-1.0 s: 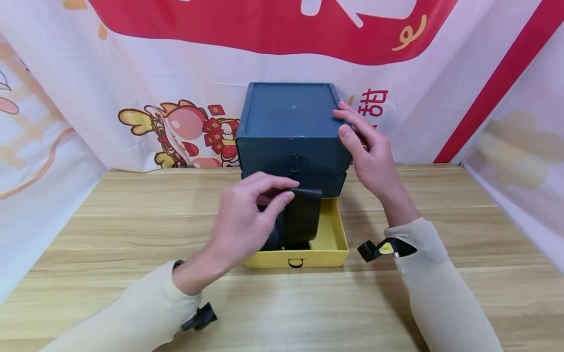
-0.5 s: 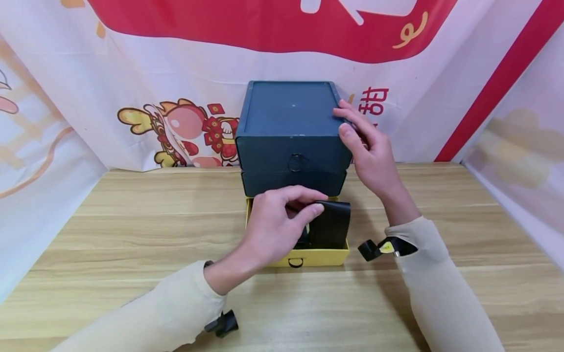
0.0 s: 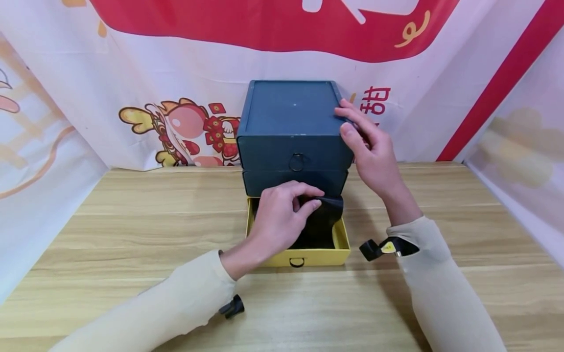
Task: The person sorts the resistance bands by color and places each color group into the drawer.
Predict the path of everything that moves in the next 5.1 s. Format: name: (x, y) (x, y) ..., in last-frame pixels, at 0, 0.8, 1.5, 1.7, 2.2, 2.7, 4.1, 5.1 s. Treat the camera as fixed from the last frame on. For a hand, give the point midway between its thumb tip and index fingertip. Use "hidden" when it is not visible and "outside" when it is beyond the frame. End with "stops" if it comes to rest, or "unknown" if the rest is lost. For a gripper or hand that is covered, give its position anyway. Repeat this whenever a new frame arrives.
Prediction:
left hand: (317, 200) (312, 205) (315, 210) (316, 210) (321, 210) (321, 213) (293, 277) (291, 262)

